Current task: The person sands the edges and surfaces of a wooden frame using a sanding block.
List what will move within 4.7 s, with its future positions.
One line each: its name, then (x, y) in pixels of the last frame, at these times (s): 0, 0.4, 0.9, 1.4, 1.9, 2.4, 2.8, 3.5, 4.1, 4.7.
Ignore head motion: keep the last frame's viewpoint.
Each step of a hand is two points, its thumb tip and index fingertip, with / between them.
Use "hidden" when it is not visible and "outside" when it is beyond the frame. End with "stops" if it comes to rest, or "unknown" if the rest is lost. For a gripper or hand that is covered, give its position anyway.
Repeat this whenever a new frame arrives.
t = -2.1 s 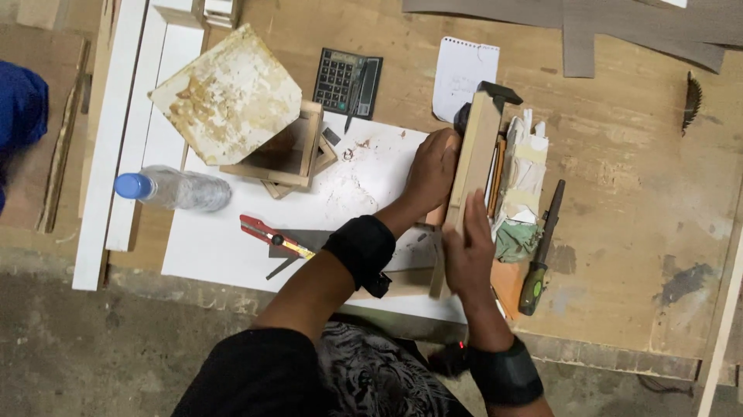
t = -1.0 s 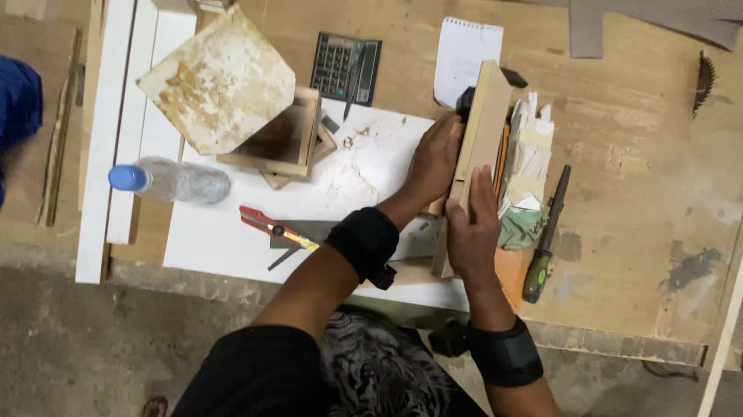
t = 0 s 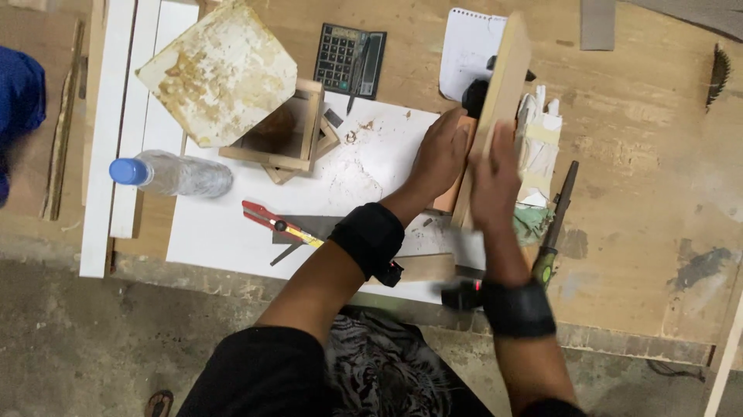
long wooden sanding block: (493, 119) (502, 98) (492, 121) (488, 153) (486, 164) (491, 150) (506, 107) (495, 129) (465, 131) (449, 156)
orange-brown square wooden frame: (453, 171) (458, 170) (452, 169) (457, 165) (456, 166) (456, 167) (457, 168) (457, 168) (430, 167) (420, 167)
left hand: (464, 127)/(461, 107) (469, 128)/(464, 106) (465, 125)/(468, 111) (466, 126)/(464, 107) (467, 129)/(465, 111) (468, 130)/(466, 110) (473, 132)/(469, 111) (471, 129)/(468, 112) (439, 127)/(439, 112) (431, 119)/(441, 109)
right hand: (478, 153)/(501, 125) (489, 128)/(509, 99) (476, 159)/(497, 126) (472, 189)/(495, 159) (468, 200)/(489, 169) (473, 187)/(499, 155) (490, 134)/(512, 105) (486, 167)/(503, 136) (457, 164)/(474, 131) (428, 197)/(453, 163)

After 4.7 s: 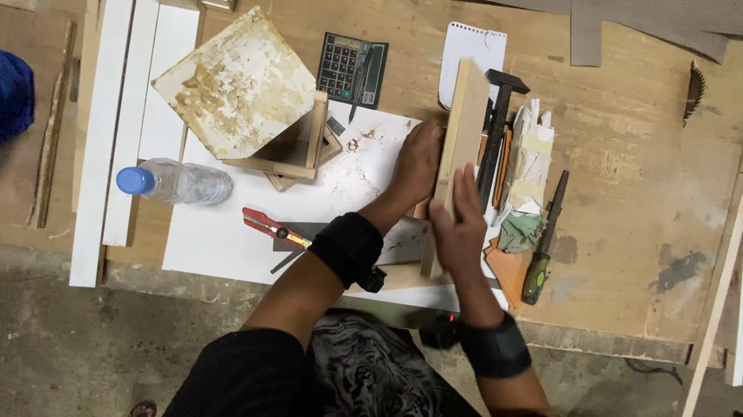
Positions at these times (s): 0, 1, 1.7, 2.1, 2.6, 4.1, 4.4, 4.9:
long wooden sanding block: (456, 166) (465, 130) (465, 163) (489, 114) (498, 107) (485, 172) (505, 120) (501, 131)
orange-brown square wooden frame: (427, 176) (429, 177) (433, 184) (441, 178) stops
left hand: (439, 130)/(448, 121) (439, 127)/(446, 130) (445, 132)/(450, 130) (448, 134)/(450, 131) (452, 136)/(453, 129) (460, 138)/(459, 131) stops
right hand: (436, 205)/(459, 173) (447, 173)/(469, 140) (449, 197)/(471, 165) (469, 147)/(490, 121) (475, 137)/(495, 109) (460, 212)/(481, 183) (484, 141)/(501, 118) (477, 158)/(497, 136)

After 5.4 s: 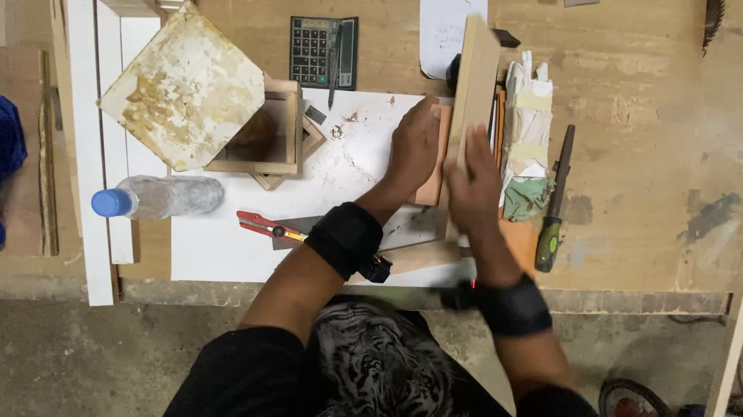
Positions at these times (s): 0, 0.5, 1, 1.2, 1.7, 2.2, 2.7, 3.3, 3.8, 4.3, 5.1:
long wooden sanding block: (470, 125) (463, 153) (495, 70) (523, 89) (539, 137) (547, 154) (549, 156) (549, 156) (548, 161) (603, 180) (607, 192)
orange-brown square wooden frame: (428, 155) (429, 155) (435, 156) (424, 153) (399, 156) (394, 172) (393, 179) (390, 163) (396, 162) (398, 160) (407, 160)
left hand: (437, 113)/(434, 99) (438, 111)/(437, 99) (438, 108)/(440, 101) (423, 108)/(424, 93) (386, 118)/(369, 95) (365, 155)/(365, 114) (356, 176)/(364, 129) (357, 152)/(345, 110) (364, 139)/(351, 110) (364, 137)/(348, 107) (375, 137)/(355, 101)
right hand: (449, 163)/(471, 132) (445, 200)/(465, 164) (475, 89)/(493, 59) (502, 121)/(524, 85) (513, 167)/(535, 138) (509, 178)/(538, 153) (494, 175)/(513, 154) (436, 180)/(450, 146) (510, 176)/(553, 155) (558, 190)/(587, 175) (505, 191)/(532, 175)

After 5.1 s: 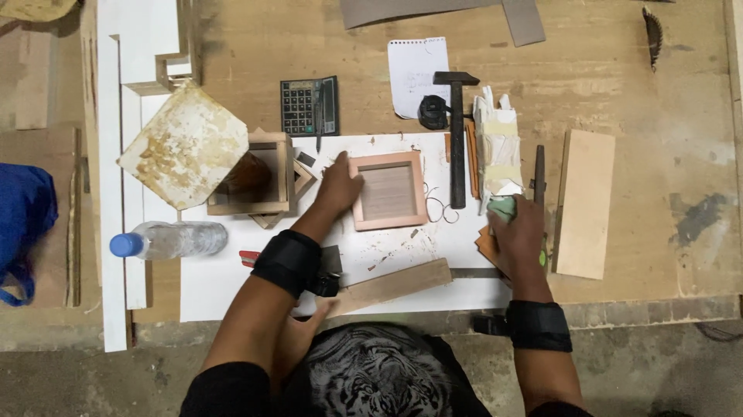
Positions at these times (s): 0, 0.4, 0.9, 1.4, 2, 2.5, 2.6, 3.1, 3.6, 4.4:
orange-brown square wooden frame: (388, 190) (388, 190) (389, 190) (388, 190) (392, 191) (389, 188) (389, 189) (386, 178) (374, 172) (379, 180)
crumpled green cloth: (502, 208) (509, 201) (404, 147) (418, 203) (413, 144) (419, 145) (418, 150) (369, 127) (333, 164) (336, 141)
left hand: (362, 178)/(344, 151) (377, 193)/(361, 148) (382, 223)/(382, 154) (383, 224)/(383, 154) (386, 225)/(385, 155) (396, 226)/(401, 218) (394, 228)/(396, 225) (379, 216)/(379, 204) (375, 220)/(378, 211) (387, 195)/(388, 172)
right hand: (490, 214)/(513, 197) (506, 202)/(530, 193) (411, 157)/(411, 144) (424, 226)/(424, 211) (419, 153)/(419, 144) (421, 153)/(428, 142) (422, 156)/(430, 143) (378, 141)/(382, 122) (362, 181)/(359, 168) (374, 145)/(373, 121)

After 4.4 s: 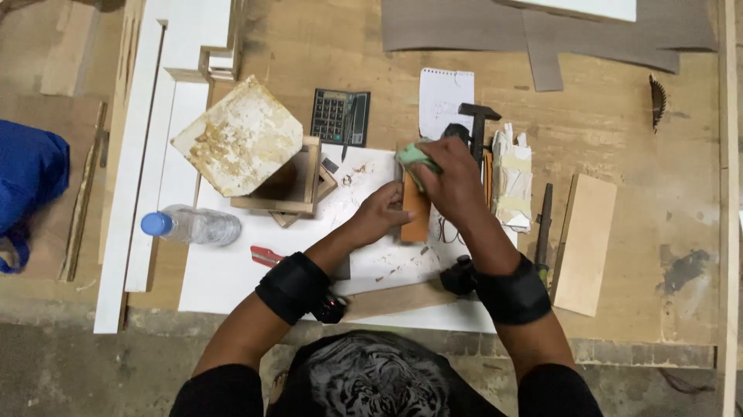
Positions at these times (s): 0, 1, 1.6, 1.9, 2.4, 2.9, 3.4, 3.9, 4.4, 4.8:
crumpled green cloth: (416, 159) (404, 150) (419, 176) (421, 159) (408, 219) (405, 147) (425, 189) (418, 152) (446, 219) (433, 173)
left hand: (415, 214)/(416, 193) (401, 241)/(405, 236) (417, 217)/(414, 194) (417, 222)/(418, 195) (398, 239)/(396, 234) (407, 254)/(408, 209) (410, 240)/(409, 219) (391, 243)/(400, 230) (395, 242)/(400, 232) (395, 236)/(397, 234)
right hand: (416, 167)/(419, 145) (402, 157)/(408, 143) (413, 194)/(417, 180) (419, 169)/(424, 150) (405, 237)/(403, 220) (400, 154)/(406, 137) (422, 207)/(425, 188) (412, 158)/(416, 144) (445, 224)/(451, 212) (433, 176)/(437, 164)

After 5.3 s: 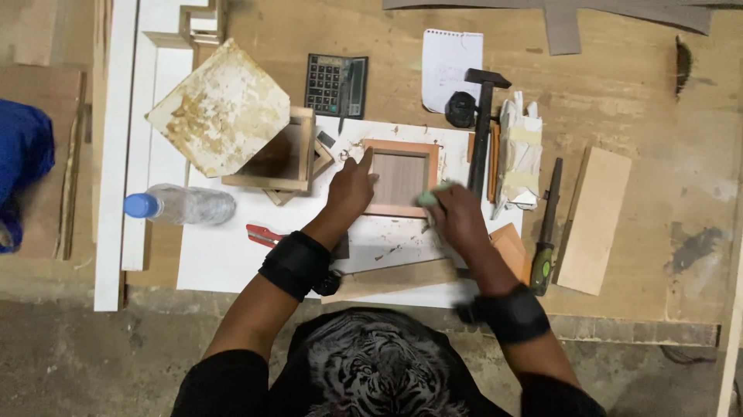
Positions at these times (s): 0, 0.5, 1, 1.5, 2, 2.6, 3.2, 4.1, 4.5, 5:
crumpled green cloth: (432, 198) (364, 206) (356, 183) (371, 141) (480, 179) (486, 192) (492, 204) stops
left hand: (375, 178)/(367, 149) (373, 166)/(366, 147) (344, 190)/(356, 186) (362, 200)/(355, 188) (362, 202)/(356, 185) (355, 223)/(347, 181) (374, 219)/(377, 154) (366, 213)/(377, 145) (368, 212)/(377, 142) (370, 208)/(380, 141)
right hand: (423, 205)/(421, 198) (366, 213)/(367, 205) (361, 190)/(359, 184) (369, 139)/(372, 135) (482, 168)/(495, 165) (456, 214)/(484, 182) (394, 210)/(416, 153) (394, 211)/(410, 147) stops

